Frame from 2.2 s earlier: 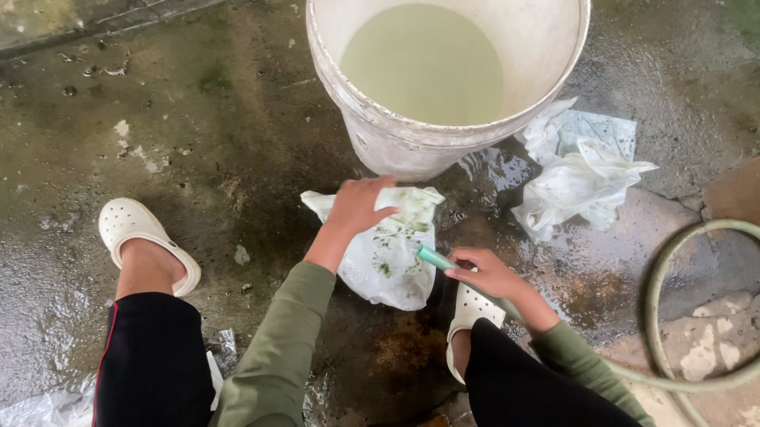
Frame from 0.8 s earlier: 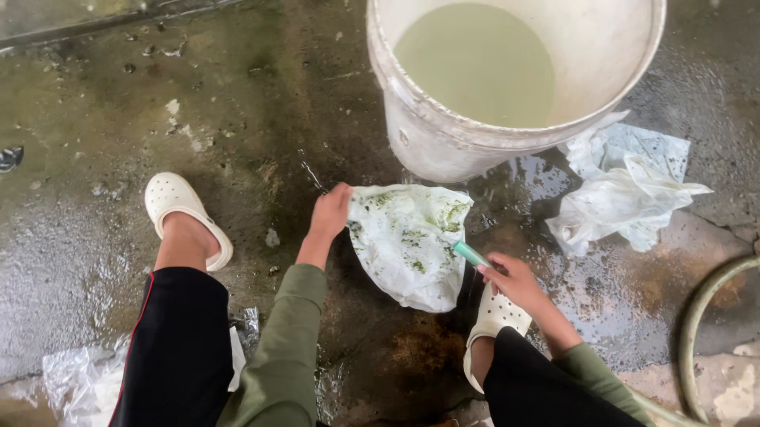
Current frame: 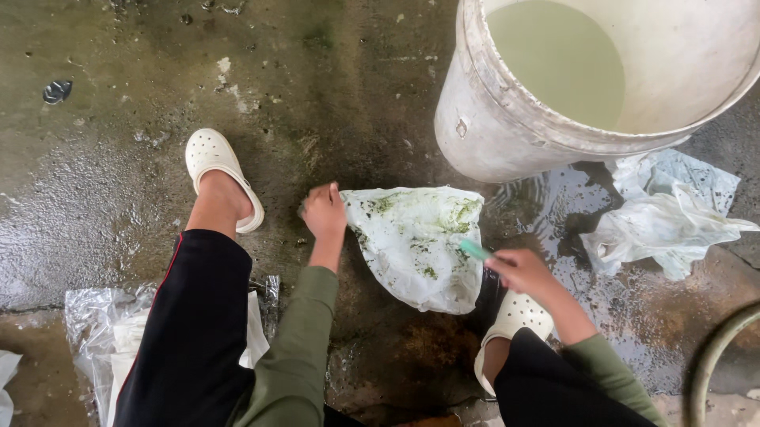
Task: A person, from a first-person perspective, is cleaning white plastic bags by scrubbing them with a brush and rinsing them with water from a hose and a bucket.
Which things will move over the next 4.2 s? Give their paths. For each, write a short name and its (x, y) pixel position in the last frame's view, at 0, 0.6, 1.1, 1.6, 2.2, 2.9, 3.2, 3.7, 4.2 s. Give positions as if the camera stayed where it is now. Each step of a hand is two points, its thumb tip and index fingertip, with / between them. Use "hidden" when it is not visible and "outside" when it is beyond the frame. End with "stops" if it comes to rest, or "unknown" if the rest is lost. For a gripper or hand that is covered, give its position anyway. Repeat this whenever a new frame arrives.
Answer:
algae-stained white plastic bag: (418, 244) (401, 232) (475, 256) (451, 247) (432, 249) (447, 191) (395, 232) (398, 237) (432, 261)
green garden hose: (480, 253) (509, 258) (545, 257) (524, 269) (493, 274) (529, 259) (521, 256) (482, 275) (479, 261)
left hand: (341, 184)/(343, 201) (481, 213)/(480, 191) (533, 194)/(525, 198) (431, 249)/(409, 235) (437, 234)/(416, 226) (442, 215)/(452, 209) (332, 258)/(338, 254) (353, 189)/(331, 175) (402, 235)/(396, 223)
right hand: (489, 262)/(488, 263) (521, 269)/(515, 274) (558, 271)/(546, 274) (540, 283)/(532, 289) (505, 283)/(498, 291) (544, 272)/(531, 274) (533, 270)/(524, 273) (492, 286)/(490, 280) (492, 272)/(489, 269)

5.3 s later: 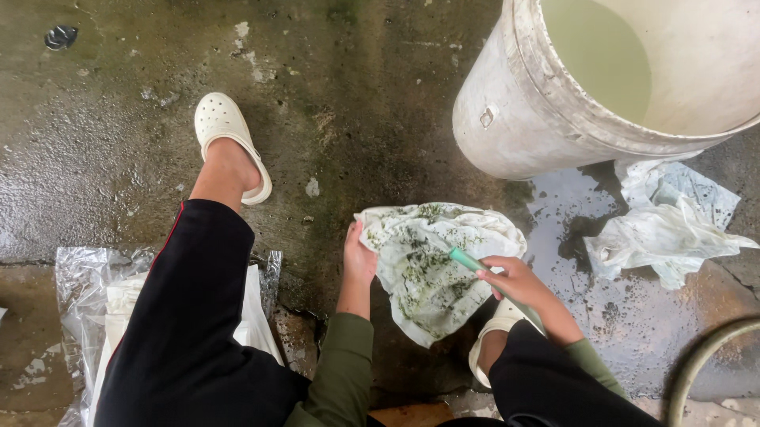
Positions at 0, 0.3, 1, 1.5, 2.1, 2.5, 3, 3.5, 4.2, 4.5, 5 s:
algae-stained white plastic bag: (433, 263) (431, 246) (427, 221) (400, 215) (399, 206) (422, 217) (416, 222) (439, 197) (432, 207) (451, 211) (422, 208)
green garden hose: (471, 263) (483, 251) (489, 279) (486, 278) (488, 264) (491, 268) (483, 270) (488, 269) (495, 247) (485, 248) (484, 234)
left hand: (360, 222)/(361, 231) (364, 189)/(361, 198) (417, 198)/(399, 192) (476, 277)/(467, 278) (446, 269)/(426, 258) (412, 278)/(411, 278) (440, 284)/(418, 273) (444, 272)/(440, 242) (416, 272)/(406, 241) (445, 272)/(452, 238) (390, 246)/(361, 249)
right hand: (482, 271)/(474, 271) (495, 261)/(489, 260) (494, 248)/(503, 232) (467, 254)/(461, 255) (489, 277)/(493, 261) (495, 279)/(500, 266) (479, 277)/(481, 266) (553, 266)/(542, 241) (489, 258)/(504, 255) (477, 248)/(489, 249) (478, 236)/(490, 235)

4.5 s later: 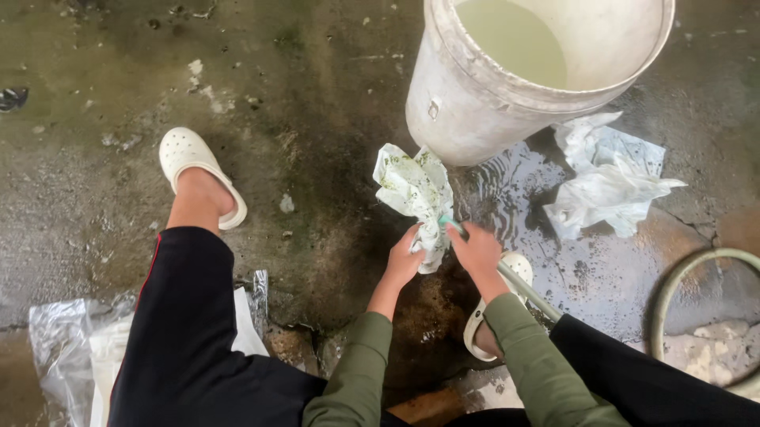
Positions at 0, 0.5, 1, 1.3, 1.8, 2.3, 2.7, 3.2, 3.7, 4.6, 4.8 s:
algae-stained white plastic bag: (419, 199) (393, 202) (391, 207) (387, 208) (381, 204) (370, 198) stops
green garden hose: (456, 228) (453, 217) (477, 240) stops
black scrub brush: hidden hidden hidden (469, 266) (478, 260) (392, 255) (384, 204) (384, 182) (395, 188) (373, 209) (400, 154)
left hand: (423, 253)/(424, 221) (368, 241)/(342, 250) (365, 251)/(339, 247) (390, 250)/(368, 231) (387, 250)/(340, 233) (370, 260)/(335, 250) (373, 258)/(340, 243) stops
right hand: (448, 226)/(460, 227) (447, 216)/(458, 215) (434, 243)/(443, 227) (442, 297)/(453, 268) (448, 269)/(474, 253) (392, 270)/(399, 245) (397, 217)/(387, 201) (389, 201)/(384, 175) (407, 207)/(394, 185) (382, 227)/(373, 202) (401, 178)/(397, 156)

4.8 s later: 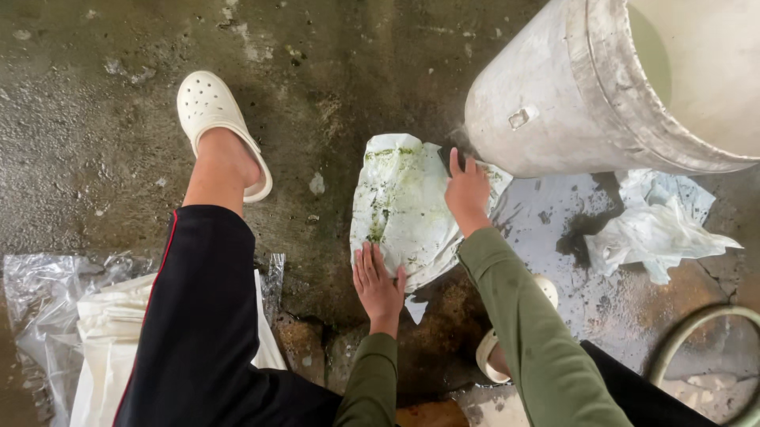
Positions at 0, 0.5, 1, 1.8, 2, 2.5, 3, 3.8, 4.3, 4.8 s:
black scrub brush: (452, 159) (442, 183) (395, 196) (407, 146) (399, 199) (413, 184) (397, 188) (376, 208) (365, 217) (358, 190)
left hand: (403, 268)/(376, 248) (401, 267)/(374, 248) (403, 268)/(375, 249) (402, 268)/(375, 248) (402, 268)/(375, 249) (403, 267)/(375, 248) (401, 267)/(373, 247) (405, 265)/(390, 250) stops
right hand: (447, 185)/(448, 160) (437, 206)/(438, 177) (404, 215)/(390, 193) (406, 168)/(406, 142) (404, 216)/(397, 192) (426, 201)/(409, 177) (405, 187)/(396, 182) (386, 224)/(373, 208) (373, 228)/(359, 212) (365, 204)/(353, 183)

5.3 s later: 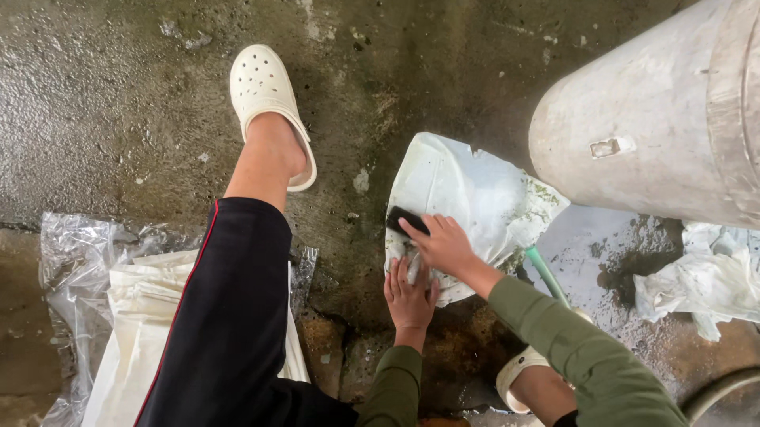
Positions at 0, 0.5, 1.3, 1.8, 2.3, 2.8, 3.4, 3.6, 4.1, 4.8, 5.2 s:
black scrub brush: (406, 222) (405, 224) (454, 161) (428, 206) (434, 247) (433, 250) (402, 241) (416, 169) (420, 171) (431, 263) (446, 186)
left hand: (437, 278)/(425, 259) (435, 279)/(424, 269) (438, 281)/(429, 259) (438, 283)/(413, 267) (437, 280)/(432, 273) (439, 291)/(420, 268) (432, 294)/(408, 273) (431, 295)/(408, 274) (431, 295)/(409, 276) (426, 295)/(403, 274) (435, 299)/(406, 279)
right hand: (410, 234)/(396, 217) (410, 232)/(397, 212) (452, 185)/(448, 162) (437, 219)/(420, 202) (445, 251)/(424, 244) (441, 262)/(423, 249) (415, 245)/(394, 235) (422, 196)/(407, 175) (423, 199)/(414, 178) (435, 275)/(428, 250) (445, 212)/(442, 188)

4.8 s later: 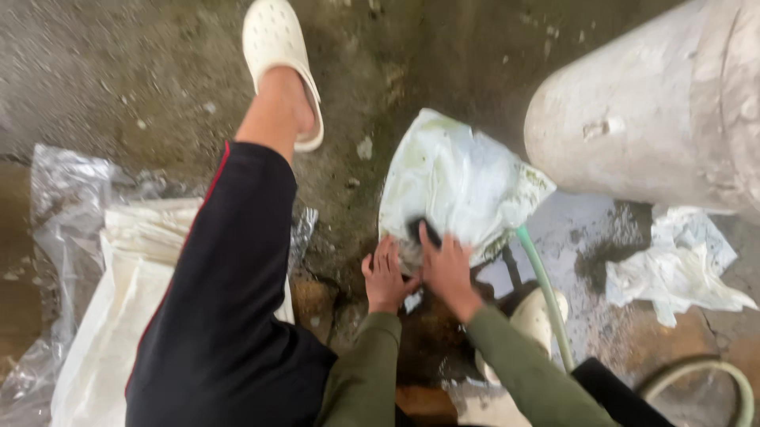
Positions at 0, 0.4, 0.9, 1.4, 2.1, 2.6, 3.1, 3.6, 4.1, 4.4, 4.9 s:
black scrub brush: (423, 232) (443, 161) (491, 202) (446, 224) (467, 215) (476, 206) (506, 168) (496, 177) (504, 164) (458, 209) (451, 204)
left hand: (416, 263)/(396, 241) (424, 268)/(398, 246) (420, 269)/(400, 238) (418, 270)/(409, 239) (420, 268)/(404, 242) (459, 251)/(446, 214) (433, 263)/(415, 221) stops
right hand: (426, 245)/(422, 220) (439, 186)/(439, 163) (484, 214)/(491, 196) (451, 238)/(448, 213) (475, 231)/(462, 205) (470, 227)/(470, 200) (504, 187)/(499, 158) (500, 202)/(483, 178) (497, 180)/(489, 158) (471, 220)/(449, 206) (447, 221)/(450, 199)

